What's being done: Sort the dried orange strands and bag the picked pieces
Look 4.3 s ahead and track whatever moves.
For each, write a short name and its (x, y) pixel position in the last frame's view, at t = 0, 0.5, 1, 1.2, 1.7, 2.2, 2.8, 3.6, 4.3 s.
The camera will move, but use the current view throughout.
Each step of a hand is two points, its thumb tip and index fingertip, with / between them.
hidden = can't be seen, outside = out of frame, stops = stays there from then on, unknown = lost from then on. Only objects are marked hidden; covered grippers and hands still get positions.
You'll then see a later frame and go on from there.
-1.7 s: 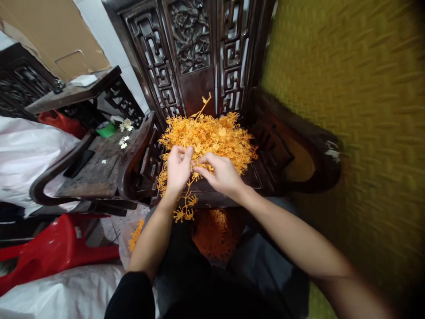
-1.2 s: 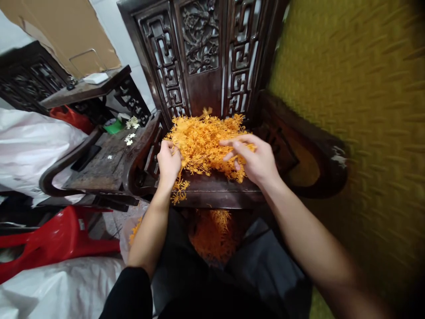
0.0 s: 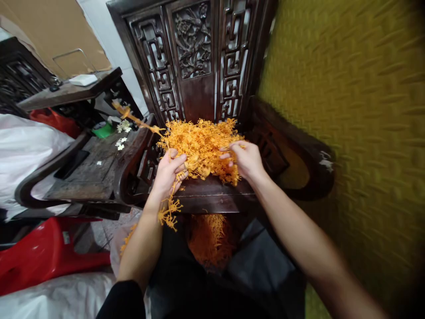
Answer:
orange branched sprig: (174, 164) (175, 166) (171, 166) (161, 165) (188, 175) (179, 166) (181, 164) (189, 165) (177, 164)
handful of small orange pieces: hidden hidden hidden hidden hidden hidden (222, 167) (222, 160) (213, 176)
left hand: (187, 155)/(172, 158) (187, 156)/(174, 159) (170, 147)/(161, 160) (166, 149)/(156, 160) (203, 165)/(187, 165) (190, 153)/(177, 162) (190, 149)/(181, 159) (207, 162)/(184, 158) (189, 151)/(174, 153)
right hand: (228, 146)/(230, 147) (211, 159)/(208, 170) (217, 151)/(220, 159) (238, 137)/(237, 146) (212, 156)/(214, 162) (227, 142)/(229, 146) (212, 154)/(212, 159) (208, 155)/(208, 161) (199, 175)/(198, 181)

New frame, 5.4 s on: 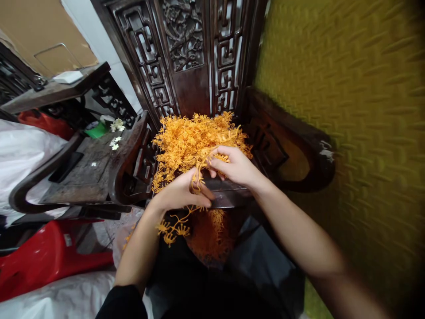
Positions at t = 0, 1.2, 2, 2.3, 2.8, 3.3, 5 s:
orange branched sprig: (197, 179) (192, 167) (167, 164) (174, 163) (154, 161) (173, 158) (142, 152)
handful of small orange pieces: (222, 159) (218, 162) (218, 167) (206, 169) (214, 161) hidden (193, 197)
left hand: (211, 203)/(208, 182) (207, 159)/(184, 164) (177, 150)/(166, 159) (179, 141)/(171, 159) (147, 139)/(153, 160) (180, 142)/(171, 158) (131, 134)/(144, 150)
right hand: (206, 158)/(209, 163) (201, 162)/(215, 164) (198, 163)/(196, 169) (187, 165)/(195, 176) (212, 145)/(208, 139) (183, 190)/(183, 189) (180, 183)/(176, 187)

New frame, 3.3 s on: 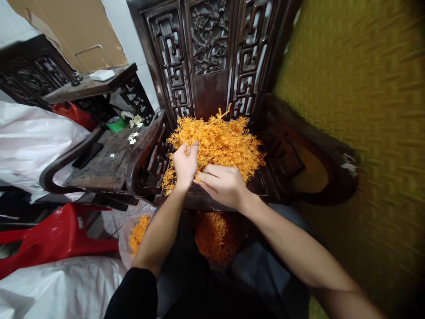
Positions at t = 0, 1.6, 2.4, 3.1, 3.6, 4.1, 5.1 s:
orange branched sprig: (191, 155) (162, 146) (158, 143) (162, 140) (184, 190) hidden hidden
handful of small orange pieces: hidden (206, 194) (207, 200) (204, 208) outside hidden hidden
left hand: (198, 140)/(188, 155) (155, 129)/(163, 145) (153, 128)/(156, 144) (167, 132)/(169, 145) (188, 186)/(181, 186) outside/(222, 276) unknown
right hand: (199, 186)/(197, 185) (195, 180)/(190, 183) (191, 198)/(205, 201) (197, 182)/(187, 201) outside (196, 279)/(187, 281) (199, 188)/(184, 195)

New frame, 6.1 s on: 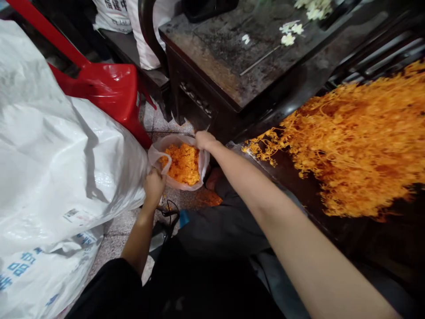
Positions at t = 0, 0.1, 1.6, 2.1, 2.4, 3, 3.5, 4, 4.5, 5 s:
plastic bag of orange pieces: (180, 163) (184, 161) (183, 161) (194, 178) (307, 190) stops
orange branched sprig: hidden hidden hidden hidden hidden (418, 197) outside hidden outside outside
left hand: (162, 175)/(160, 175) (159, 166)/(156, 165) (163, 162)/(161, 152) (189, 158)/(187, 154) (289, 165)/(286, 162) outside outside (319, 176)/(360, 161) outside outside
right hand: (195, 149)/(197, 143) (198, 139)/(196, 132) (202, 158)/(201, 151) (211, 181)/(206, 173) unknown

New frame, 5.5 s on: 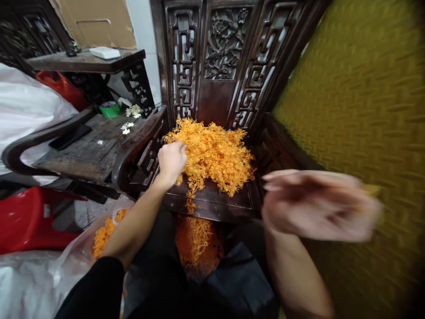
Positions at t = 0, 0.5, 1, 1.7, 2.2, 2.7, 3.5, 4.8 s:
orange branched sprig: (191, 166) (213, 175) (212, 205) (202, 197) (206, 202) (207, 197) (203, 193) (204, 191)
left hand: (186, 148)/(187, 154) (213, 164)/(205, 174) (225, 192)/(210, 200) (217, 188)/(199, 192) (217, 186)/(207, 194) (218, 185)/(216, 195) (217, 176)/(211, 186) (219, 171)/(215, 182)
right hand: (307, 169)/(281, 165) (245, 163)/(235, 154) (254, 145)/(249, 156) (235, 161)/(225, 153) (218, 166)/(219, 171) (220, 166)/(224, 187) (235, 165)/(232, 152) (235, 158)/(226, 174)

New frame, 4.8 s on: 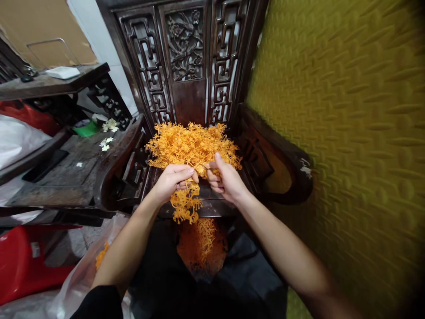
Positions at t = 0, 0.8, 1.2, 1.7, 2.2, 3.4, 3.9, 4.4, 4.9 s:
orange branched sprig: (188, 193) (191, 183) (196, 182) (176, 196) (192, 173) (191, 168) (182, 164) (182, 159) (191, 168)
left hand: (198, 170)/(197, 182) (184, 155)/(189, 164) (197, 167)/(193, 170) (184, 172)/(172, 173) (180, 157)/(170, 163) (176, 153)/(166, 161) (158, 150)/(152, 158) (164, 149)/(154, 161) (180, 155)/(166, 162)
right hand: (210, 155)/(207, 171) (219, 170)/(208, 163) (202, 167)/(199, 171) (252, 139)/(251, 147) (219, 162)/(213, 153) (209, 156)/(204, 160) (234, 145)/(228, 147) (237, 136)/(234, 148) (209, 161)/(205, 151)

